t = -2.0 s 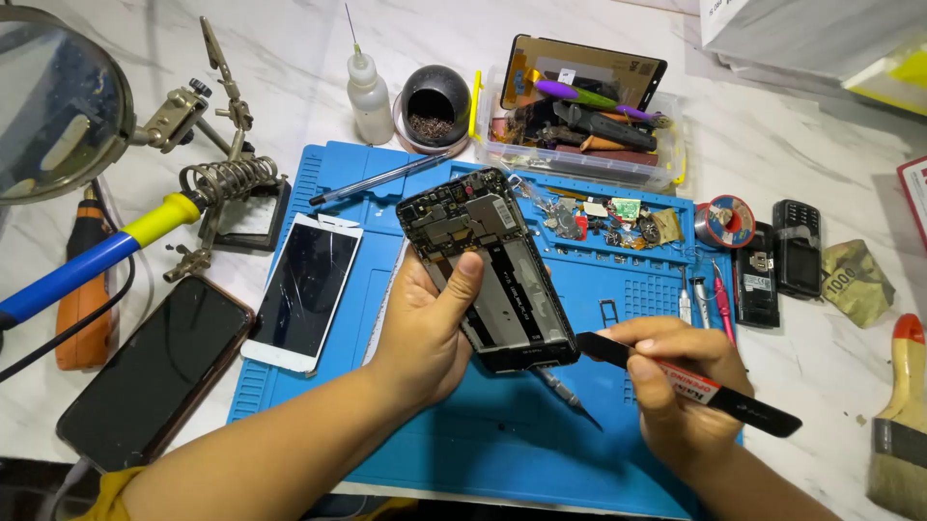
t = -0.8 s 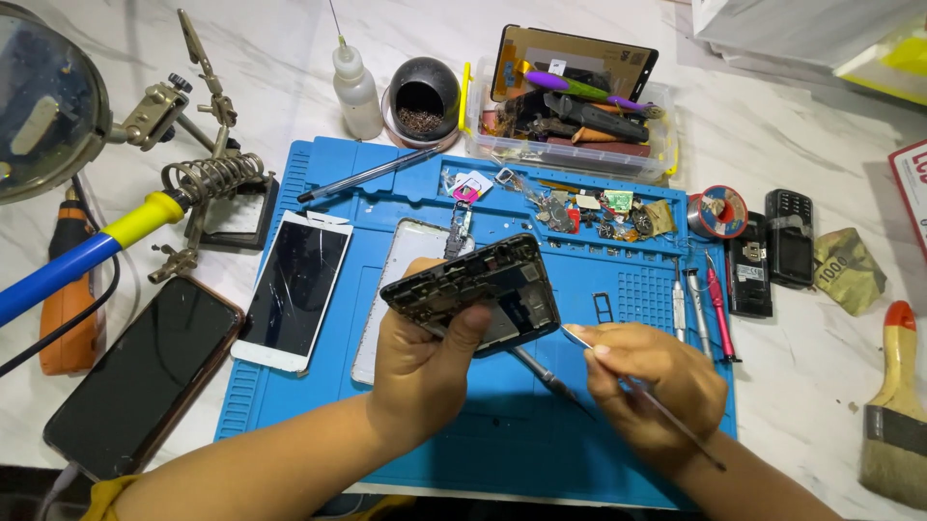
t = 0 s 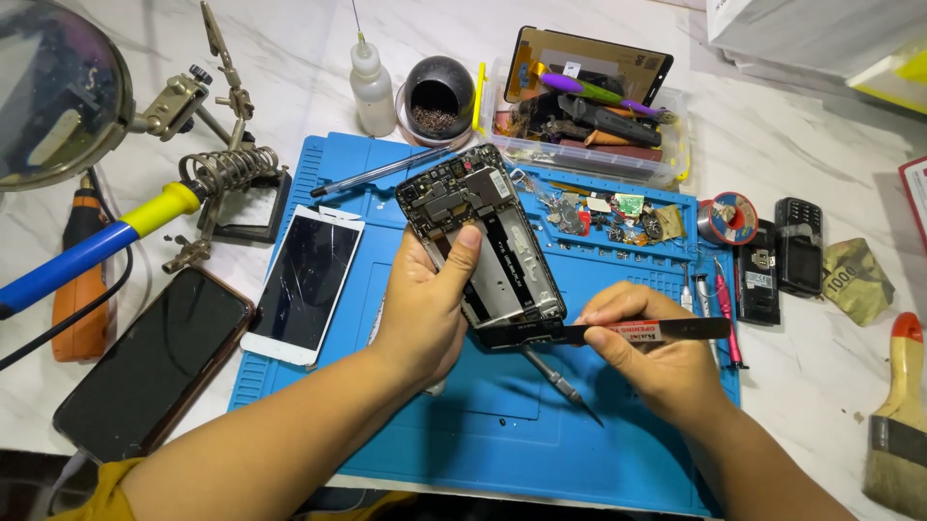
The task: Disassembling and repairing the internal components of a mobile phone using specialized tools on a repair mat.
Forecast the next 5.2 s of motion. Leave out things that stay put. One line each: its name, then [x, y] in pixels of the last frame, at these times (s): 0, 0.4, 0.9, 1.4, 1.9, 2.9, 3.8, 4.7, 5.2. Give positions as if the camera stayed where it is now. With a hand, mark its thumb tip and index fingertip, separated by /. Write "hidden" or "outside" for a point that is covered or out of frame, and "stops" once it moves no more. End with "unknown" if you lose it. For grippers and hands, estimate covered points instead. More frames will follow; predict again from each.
opened black smartphone: [481, 247] [477, 235] [439, 199] [460, 218] [475, 223] [493, 239] [499, 249] [499, 281] [499, 289]
flat metal pry tool with red label: [645, 331] [631, 356] [641, 347] [580, 331] [559, 371] [607, 322] [604, 302] stops
small black phone speaker module: [521, 334] [527, 341] [542, 332] [505, 327] [481, 354] hidden hidden hidden hidden
left hand: [470, 230]/[468, 201] [468, 228]/[465, 195] [436, 218]/[413, 175] [440, 239]/[427, 170] [455, 243]/[449, 183] [477, 283]/[474, 204] [493, 278]/[484, 217] [524, 283]/[501, 231] [527, 290]/[494, 233]
right hand: [591, 335]/[594, 330] [578, 355]/[569, 335] [596, 332]/[590, 330] [545, 326]/[548, 324] [522, 372]/[491, 343] [581, 317]/[593, 251] [577, 337]/[571, 287] [565, 363]/[558, 329] [569, 350]/[566, 315]

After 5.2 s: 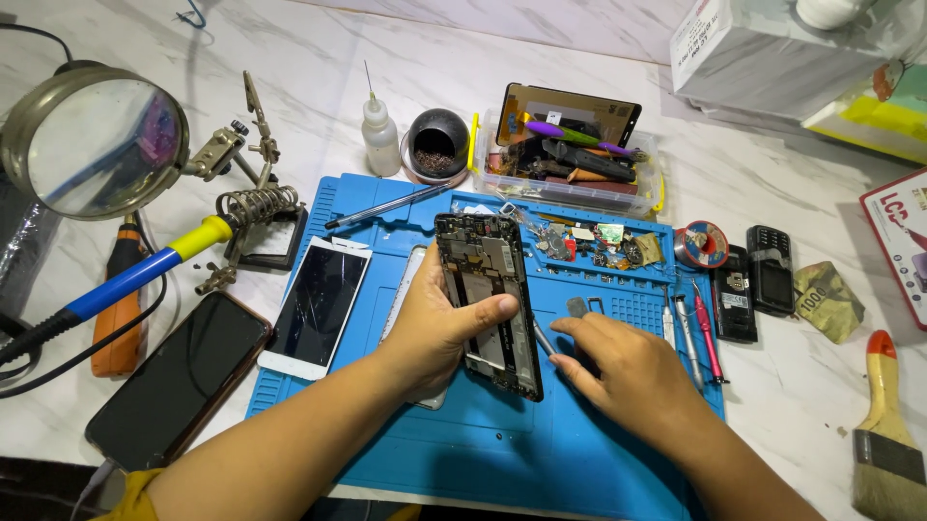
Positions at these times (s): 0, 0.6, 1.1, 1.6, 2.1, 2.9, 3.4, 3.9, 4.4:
opened black smartphone: [490, 301] [495, 309] [538, 323] [551, 327] [555, 332] [563, 353] [557, 359] [555, 362] [577, 297]
left hand: [513, 300]/[485, 254] [522, 312]/[495, 243] [533, 327]/[537, 293] [529, 334]/[551, 288] [525, 341]/[554, 294] [544, 383]/[553, 286] [543, 382]/[541, 267] [545, 378]/[541, 261] [531, 313]/[537, 250]
right hand: [557, 362]/[554, 329] [552, 359]/[551, 336] [564, 358]/[567, 356] [584, 340]/[590, 347] [592, 340]/[593, 346] [575, 354]/[562, 362] [565, 359]/[555, 374] [563, 363]/[537, 364] [583, 339]/[602, 357]

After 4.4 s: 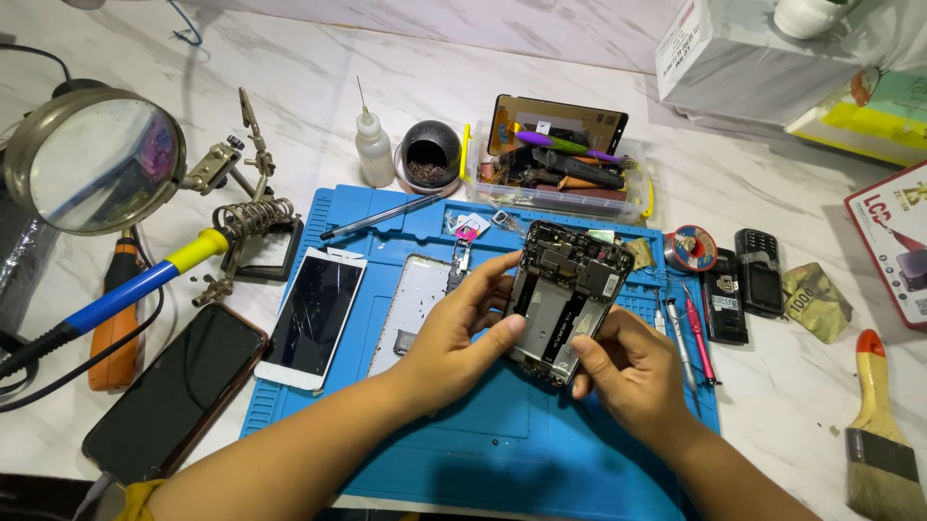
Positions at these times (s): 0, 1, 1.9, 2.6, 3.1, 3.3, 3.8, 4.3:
opened black smartphone: [566, 304] [533, 353] [498, 313] [545, 358] [556, 388] [564, 398] [568, 408] [573, 423]
flat metal pry tool with red label: [570, 317] [570, 317] [588, 350] [657, 331] [715, 381] [751, 376] [776, 436] [806, 474]
left hand: [521, 320]/[526, 258] [509, 327]/[584, 349] [492, 300]/[505, 277] [538, 366]/[554, 351] [558, 402]/[580, 380] [560, 405]/[584, 390] [565, 415]/[586, 397] [566, 422]/[591, 409]
right hand: [574, 344]/[593, 362] [586, 347]/[617, 283] [581, 369]/[581, 333] [635, 336]/[652, 329] [708, 384]/[713, 358] [775, 372]/[725, 372] [694, 426]/[689, 415] [692, 444]/[690, 447]

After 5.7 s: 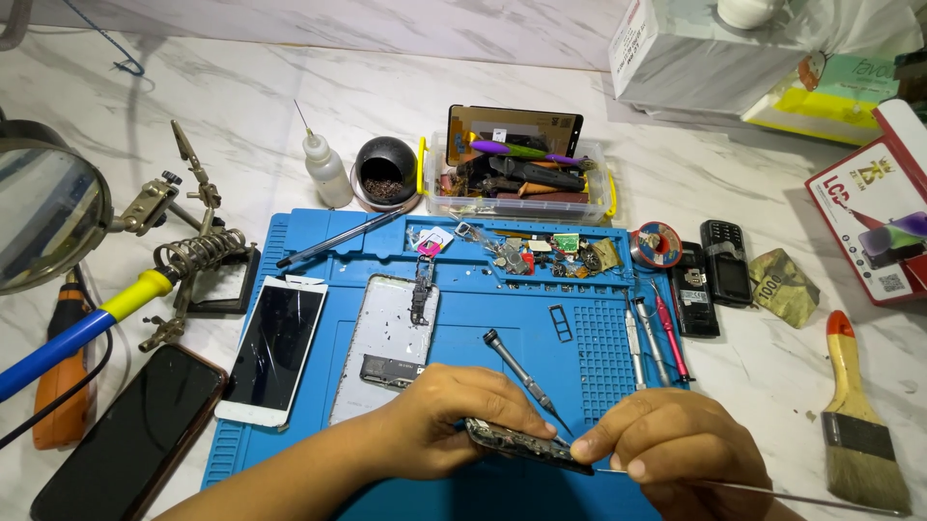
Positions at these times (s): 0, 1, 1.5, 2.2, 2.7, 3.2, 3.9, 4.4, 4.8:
opened black smartphone: [527, 446] [524, 421] [526, 398] [524, 394] [510, 407] [512, 408] [508, 399] stops
flat metal pry tool with red label: [742, 489] [726, 449] [729, 450] [727, 443] [687, 384] [683, 381] [676, 394] [666, 391] [667, 391]
left hand: [518, 433]/[547, 431] [521, 420]/[536, 412] [515, 401]/[527, 385] [513, 393]/[522, 381] [506, 379]/[516, 355] [509, 378]/[523, 356] [510, 384]/[518, 330] [510, 384]/[521, 337] [511, 386]/[523, 344]
right hand: [645, 465]/[635, 468] [646, 437]/[627, 428] [647, 414]/[631, 407] [646, 410]/[631, 401] [616, 372]/[609, 369] [612, 371]/[605, 368] [599, 367]/[595, 363] [590, 363]/[585, 360] [591, 366]/[584, 360]

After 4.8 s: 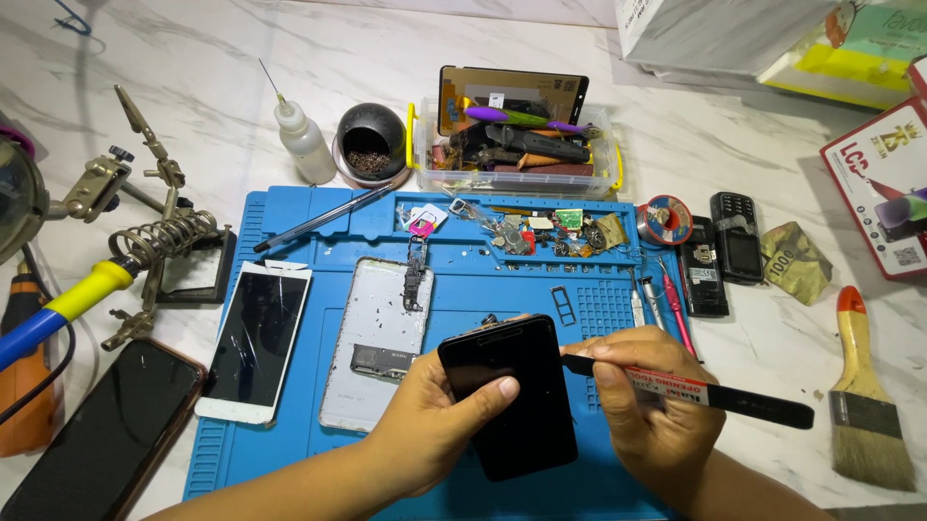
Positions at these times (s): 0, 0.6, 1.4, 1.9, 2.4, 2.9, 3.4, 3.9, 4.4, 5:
opened black smartphone: [508, 398] [506, 428] [497, 431] [493, 428] [492, 429] [491, 431] [488, 435] [489, 439] [490, 442] [485, 445]
flat metal pry tool with red label: [687, 391] [698, 384] [671, 363] [651, 372] [645, 380] [636, 384] [621, 416] [619, 405] [609, 409] [594, 429]
left hand: [513, 383]/[525, 335] [512, 374]/[529, 359] [512, 374]/[524, 373] [512, 373]/[525, 369] [511, 372]/[523, 366] [513, 375]/[519, 376] [513, 382]/[522, 377] [515, 390]/[516, 394] [517, 393]/[515, 402] [518, 395]/[490, 408]
right hand: [601, 362]/[593, 355] [609, 358]/[601, 355] [590, 347]/[582, 344] [570, 353]/[571, 347] [568, 358]/[562, 350] [565, 358]/[554, 353] [557, 371]/[551, 365] [547, 373]/[535, 362] [536, 375]/[527, 366] [530, 374]/[521, 368]

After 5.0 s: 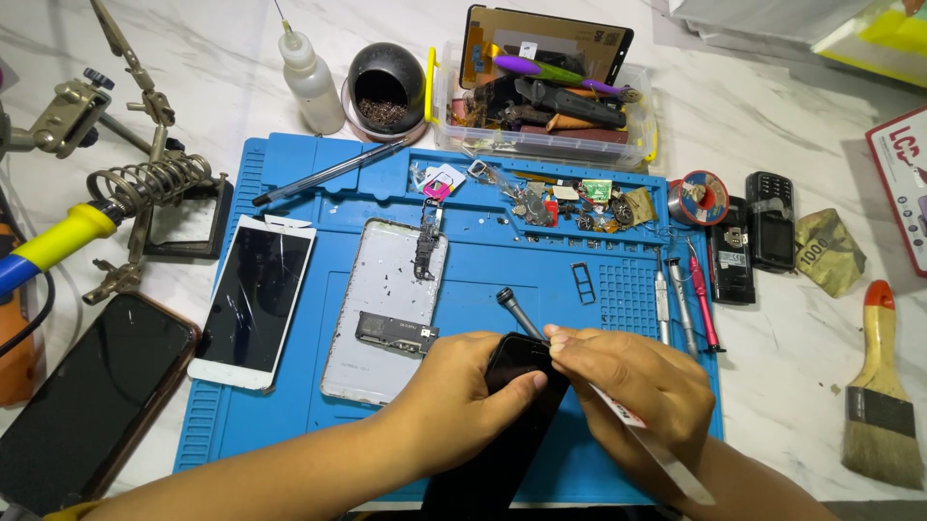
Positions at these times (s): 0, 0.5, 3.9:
opened black smartphone: [501, 427] [499, 422] [527, 377]
left hand: [540, 377]/[508, 388] [536, 372]/[496, 387] [544, 352]/[520, 367]

